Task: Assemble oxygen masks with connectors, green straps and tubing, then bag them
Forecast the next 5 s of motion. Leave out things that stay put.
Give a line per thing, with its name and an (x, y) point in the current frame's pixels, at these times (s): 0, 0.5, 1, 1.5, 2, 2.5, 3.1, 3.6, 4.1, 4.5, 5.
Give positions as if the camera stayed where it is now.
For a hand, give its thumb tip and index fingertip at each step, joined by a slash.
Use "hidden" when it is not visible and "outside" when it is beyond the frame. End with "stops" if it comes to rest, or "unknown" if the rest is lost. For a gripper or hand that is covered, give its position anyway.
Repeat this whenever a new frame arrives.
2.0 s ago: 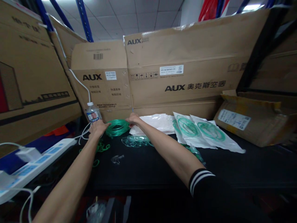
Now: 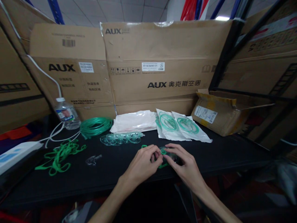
clear green oxygen mask: (168, 155) (165, 151) (166, 145) (163, 145) (163, 148) (164, 147) (166, 145) (163, 145) (166, 145) (172, 143) (170, 145)
green elastic strap: (162, 165) (164, 162) (164, 157) (154, 151) (153, 151) (156, 154) (165, 167) (156, 157) (164, 160) (164, 162) (58, 147)
metal nose clip: hidden hidden hidden hidden (169, 150) (168, 152) (172, 148) (169, 149) (171, 149) (175, 146) (174, 148)
left hand: (160, 155)/(161, 158) (159, 158)/(160, 163) (161, 155)/(160, 166) (164, 156)/(163, 160) (164, 160)/(161, 159) (161, 159)/(161, 161) (162, 177)/(161, 177) (168, 158)/(164, 163) (162, 166)/(163, 170) (163, 151)/(162, 157) (60, 122)/(63, 125)
right hand: (167, 155)/(163, 150) (166, 151)/(164, 150) (170, 147)/(167, 143) (168, 151)/(164, 141) (166, 155)/(164, 144) (165, 158)/(167, 145) (170, 148)/(174, 141) (168, 152)/(169, 142) (168, 150)/(172, 143) (172, 149)/(175, 142) (171, 150)/(173, 144)

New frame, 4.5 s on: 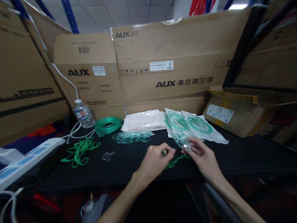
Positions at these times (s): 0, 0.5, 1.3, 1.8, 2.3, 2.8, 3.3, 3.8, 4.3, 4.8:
clear green oxygen mask: (182, 142) (179, 145) (178, 146) (177, 147) (173, 151) (167, 153) (167, 153) (167, 154) (166, 158) (168, 166)
green elastic strap: (174, 161) (79, 142) (95, 141) hidden hidden hidden hidden hidden hidden hidden
metal nose clip: (187, 146) (185, 148) (184, 150) (183, 150) (181, 155) hidden hidden hidden hidden hidden
left hand: (173, 151)/(173, 157) (80, 120)/(82, 123) (96, 144)/(94, 142) (106, 140)/(104, 138) (142, 145)/(142, 150) (159, 148)/(166, 152) (161, 150)/(168, 151) (156, 145)/(166, 152) (163, 160)/(165, 160) (163, 155)/(170, 158)
right hand: (183, 149)/(186, 142) (182, 150)/(183, 143) (181, 151)/(181, 145) (180, 152)/(180, 145) (179, 154)/(176, 149) (178, 157)/(172, 146) (175, 157)/(169, 155) (175, 154)/(171, 158) (173, 159)/(172, 165) (172, 172)/(170, 167)

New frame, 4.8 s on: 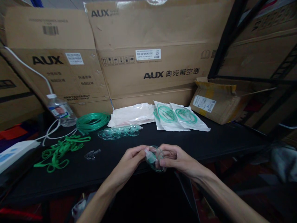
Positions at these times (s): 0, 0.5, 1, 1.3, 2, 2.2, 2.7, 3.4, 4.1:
clear green oxygen mask: (155, 158) (161, 146) (158, 147) (160, 153) (156, 150) (157, 153) (158, 155) (158, 154) (157, 156)
left hand: (150, 148)/(157, 150) (158, 159)/(157, 145) (153, 158)/(154, 147) (150, 159)/(155, 149) (147, 150)/(150, 150) (149, 153)/(151, 151) (149, 154)/(149, 152) (152, 154)/(153, 155) (154, 152)/(155, 155)
right hand: (158, 164)/(156, 159) (162, 154)/(160, 149) (161, 159)/(160, 149) (156, 160)/(156, 146) (156, 157)/(152, 144) (155, 157)/(150, 150) (154, 157)/(151, 153) (157, 153)/(150, 149) (158, 153)/(150, 146)

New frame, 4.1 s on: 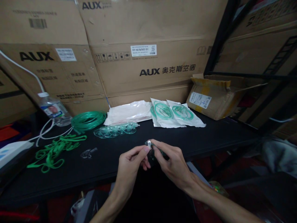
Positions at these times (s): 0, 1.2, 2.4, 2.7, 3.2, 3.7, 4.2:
clear green oxygen mask: (153, 152) (156, 157) (159, 163) (161, 162) (155, 163) stops
metal nose clip: (149, 144) (144, 153) (146, 160) (146, 162) (106, 151) (92, 151) (92, 151)
left hand: (150, 148)/(151, 151) (145, 159)/(148, 148) (146, 165)/(150, 156) (147, 169)/(152, 157) (108, 156)/(108, 149) (94, 158)/(94, 143) (85, 157)/(89, 151)
right hand: (154, 150)/(146, 143) (151, 172)/(147, 152) (155, 167)/(152, 166) (154, 166)/(153, 167) (153, 167)/(151, 164) (153, 169)/(151, 166) (153, 169)/(151, 165)

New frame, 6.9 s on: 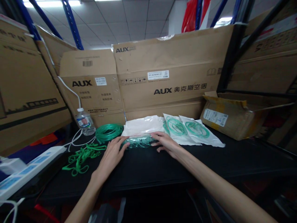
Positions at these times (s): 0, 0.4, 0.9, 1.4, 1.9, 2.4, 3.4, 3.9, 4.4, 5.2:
white and clear packaging bag: (200, 132) (200, 132) (200, 132) (200, 132) (200, 132) (196, 130) (196, 132) (189, 136) (168, 157) (144, 119)
oxygen mask with coiled tubing and strap: (197, 129) (197, 129) (197, 129) (197, 129) (197, 129) (196, 129) (194, 129) (188, 132) (165, 156) (157, 162)
left hand: (129, 144)/(130, 138) (128, 143)/(129, 138) (141, 146)/(142, 137) (141, 145)/(141, 138) (140, 143)/(141, 134) (172, 152)/(176, 150) unknown
right hand: (151, 134)/(150, 135) (151, 135)/(148, 135) (150, 136)/(147, 135) (150, 138)/(147, 135) (151, 138)/(150, 130) (202, 137)/(198, 131) (205, 142)/(199, 136) (226, 121)/(219, 124) (185, 140)/(187, 148) (157, 115)/(158, 118)

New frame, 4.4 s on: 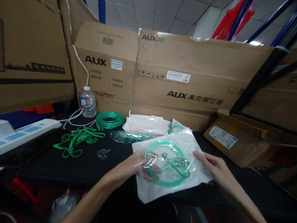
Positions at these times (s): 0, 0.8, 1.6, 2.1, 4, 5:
white and clear packaging bag: (170, 165) (151, 118) (147, 123) (146, 126) (144, 123) (144, 123)
oxygen mask with coiled tubing and strap: (167, 164) (156, 167) (156, 167) (156, 167) (156, 167) (173, 175)
left hand: (156, 159)/(158, 158) (136, 120)/(136, 118) (147, 128)/(147, 123) (146, 121)/(145, 117) unknown
right hand: (194, 153)/(192, 161) (165, 117)/(166, 120) (150, 126)/(150, 120) (152, 126)/(152, 121) unknown

